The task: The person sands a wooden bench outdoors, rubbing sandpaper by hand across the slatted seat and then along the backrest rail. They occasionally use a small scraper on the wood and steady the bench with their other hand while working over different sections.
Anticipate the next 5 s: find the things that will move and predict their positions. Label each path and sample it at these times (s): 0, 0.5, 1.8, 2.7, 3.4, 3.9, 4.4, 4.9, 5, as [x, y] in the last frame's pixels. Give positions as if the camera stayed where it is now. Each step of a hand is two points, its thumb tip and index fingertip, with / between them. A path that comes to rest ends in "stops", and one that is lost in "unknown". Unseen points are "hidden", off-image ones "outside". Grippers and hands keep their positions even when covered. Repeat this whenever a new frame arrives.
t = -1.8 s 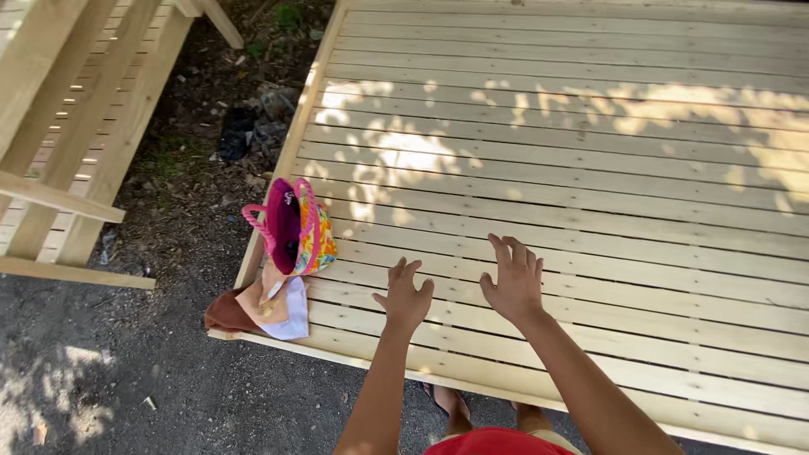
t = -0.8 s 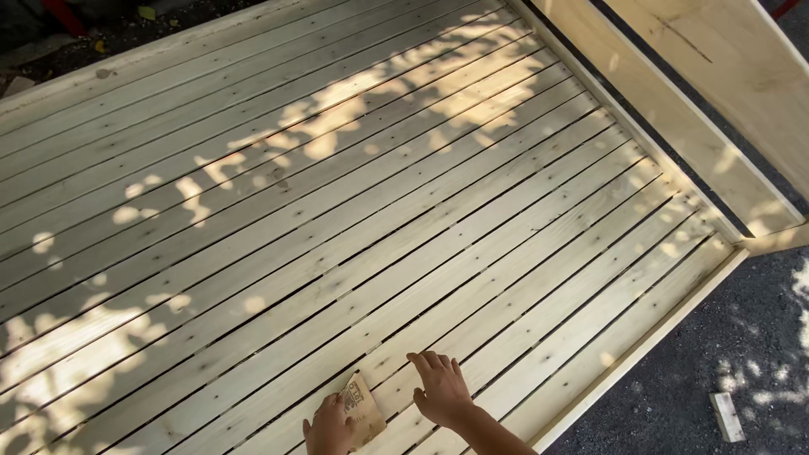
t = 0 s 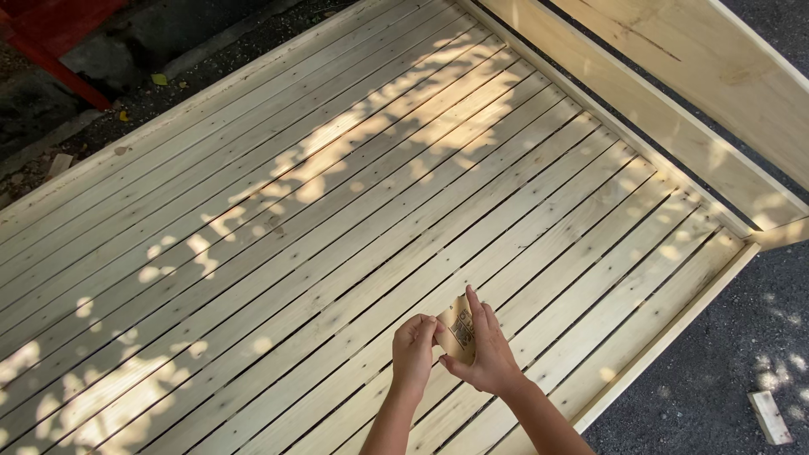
brown sandpaper sheet with dark grit side: [458, 330] [498, 321] [569, 324] [597, 277] [627, 245] [628, 247] [632, 258] [610, 285] [610, 289]
left hand: [432, 319]/[441, 333] [434, 321]/[431, 309] [535, 254]/[540, 229] [520, 238]/[526, 218] [525, 215]/[533, 196] [521, 219]/[529, 201] [522, 223]/[529, 205] [558, 214]/[567, 193] [568, 210]/[575, 186]
right hand: [439, 361]/[470, 287] [480, 332]/[517, 296] [546, 306]/[585, 302] [576, 258]/[611, 256] [603, 227]/[639, 230] [606, 230]/[641, 230] [619, 236]/[646, 232] [599, 264]/[615, 262] [597, 268]/[613, 265]

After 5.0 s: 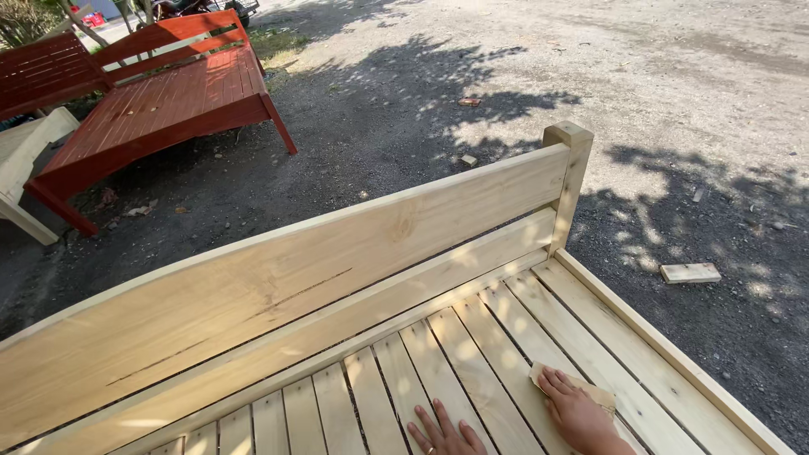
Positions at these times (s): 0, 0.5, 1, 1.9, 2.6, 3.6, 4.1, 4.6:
brown sandpaper sheet with dark grit side: [573, 389] [578, 401] [544, 364] [562, 326] [671, 401] [567, 296] [559, 300] [564, 293]
left hand: [459, 412]/[430, 393] [467, 418]/[424, 397] [456, 428]/[411, 402] [468, 413]/[447, 378] [477, 391]/[455, 362] stops
right hand: [541, 394]/[535, 370] [552, 414]/[543, 386] outside [535, 343]/[533, 312] [631, 403]/[627, 366] [551, 308]/[553, 282] [534, 292]/[532, 274] [534, 303]/[536, 281]

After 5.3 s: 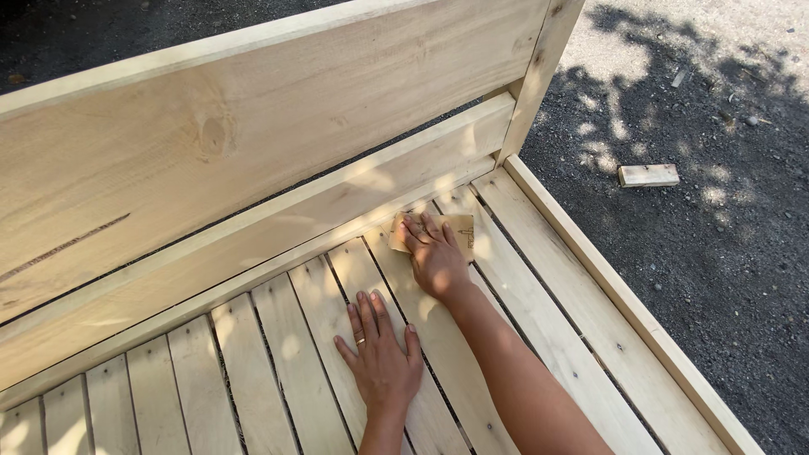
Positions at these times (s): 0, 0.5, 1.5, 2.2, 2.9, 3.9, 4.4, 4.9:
brown sandpaper sheet with dark grit side: [434, 235] [434, 234] [507, 203] [554, 265] [673, 413] [642, 367] [518, 211] [614, 344]
left hand: [409, 328]/[371, 296] [409, 327]/[373, 294] [398, 331]/[363, 296] [430, 323]/[403, 286] [438, 318]/[407, 280] stops
right hand: [428, 249]/[417, 225] [434, 214]/[438, 214] [490, 219]/[489, 188] [528, 275]/[529, 242] [602, 385]/[609, 345] [591, 363]/[595, 325] [499, 234]/[497, 205] [567, 350]/[566, 314]

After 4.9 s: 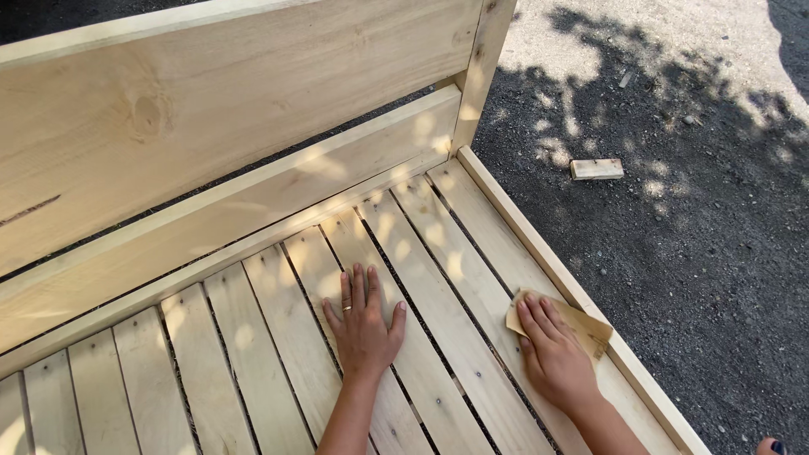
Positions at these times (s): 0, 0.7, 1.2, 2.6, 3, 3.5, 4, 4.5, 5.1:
brown sandpaper sheet with dark grit side: [560, 325] [589, 370] [488, 227] [521, 355] [459, 237] [541, 389] [563, 422] [432, 212] [559, 397]
left hand: [400, 304]/[369, 269] [399, 309]/[368, 270] [395, 309]/[366, 270] [385, 334]/[362, 297] [383, 349]/[360, 309] [390, 336]/[357, 303] [385, 335]/[357, 301] [384, 350]/[356, 314] [366, 319]/[339, 287]
right hand: [519, 332]/[518, 298] [537, 357]/[532, 317] [463, 241]/[465, 212] [478, 354]/[481, 311] [426, 263]/[439, 220] [490, 388]/[510, 336] [500, 407]/[513, 350] [395, 240]/[414, 194] [502, 396]/[522, 341]

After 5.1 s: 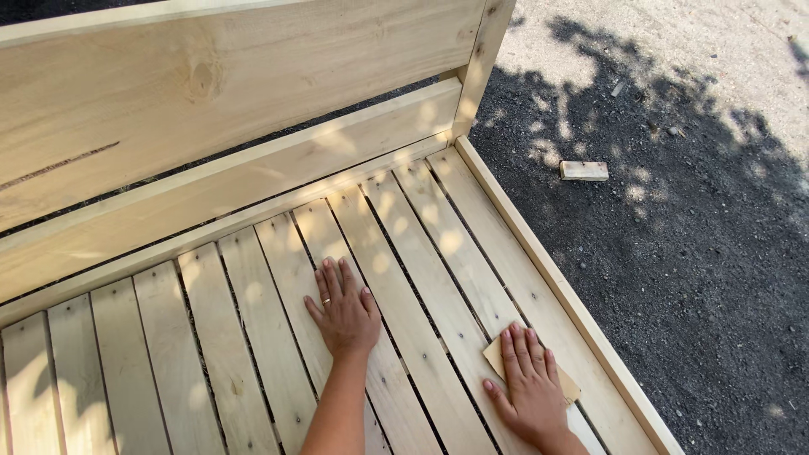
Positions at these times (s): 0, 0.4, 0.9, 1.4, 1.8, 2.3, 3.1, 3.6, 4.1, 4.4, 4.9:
brown sandpaper sheet with dark grit side: [532, 368] [428, 188] [540, 400] [460, 181] [562, 384] [528, 330] [547, 395] [500, 337] [472, 266] [537, 360] [539, 363]
left hand: [362, 291]/[338, 260] [363, 301]/[338, 268] [364, 294]/[340, 263] [364, 299]/[339, 267] [363, 291]/[340, 261] [359, 288]/[336, 259] [393, 323]/[360, 293] stops
right hand: [482, 366]/[503, 317] [394, 219]/[413, 178] [485, 386]/[502, 337] [426, 206]/[449, 166] [509, 361]/[541, 319] [483, 337]/[506, 293] [477, 379]/[509, 330] [442, 344]/[466, 295] [429, 290]/[452, 248] [479, 355]/[491, 306] [501, 291]/[502, 281]

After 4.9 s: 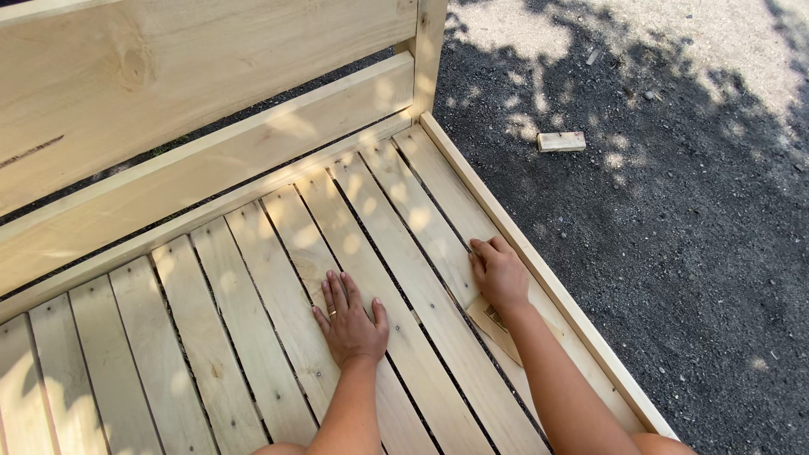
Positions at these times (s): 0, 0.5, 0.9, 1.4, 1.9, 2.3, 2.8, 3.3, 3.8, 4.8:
brown sandpaper sheet with dark grit side: [498, 326] [498, 326] [498, 326] [506, 316] [510, 344] [508, 286] [480, 270] [505, 241] [503, 238] [454, 233]
right hand: [478, 264]/[479, 254] [476, 253]/[482, 252] [527, 239]/[535, 237] [482, 328]/[519, 272] [476, 339]/[524, 294] [489, 280]/[522, 262] [483, 258]/[496, 238] [500, 252]/[513, 244] [484, 267]/[493, 256] [482, 259]/[488, 259]

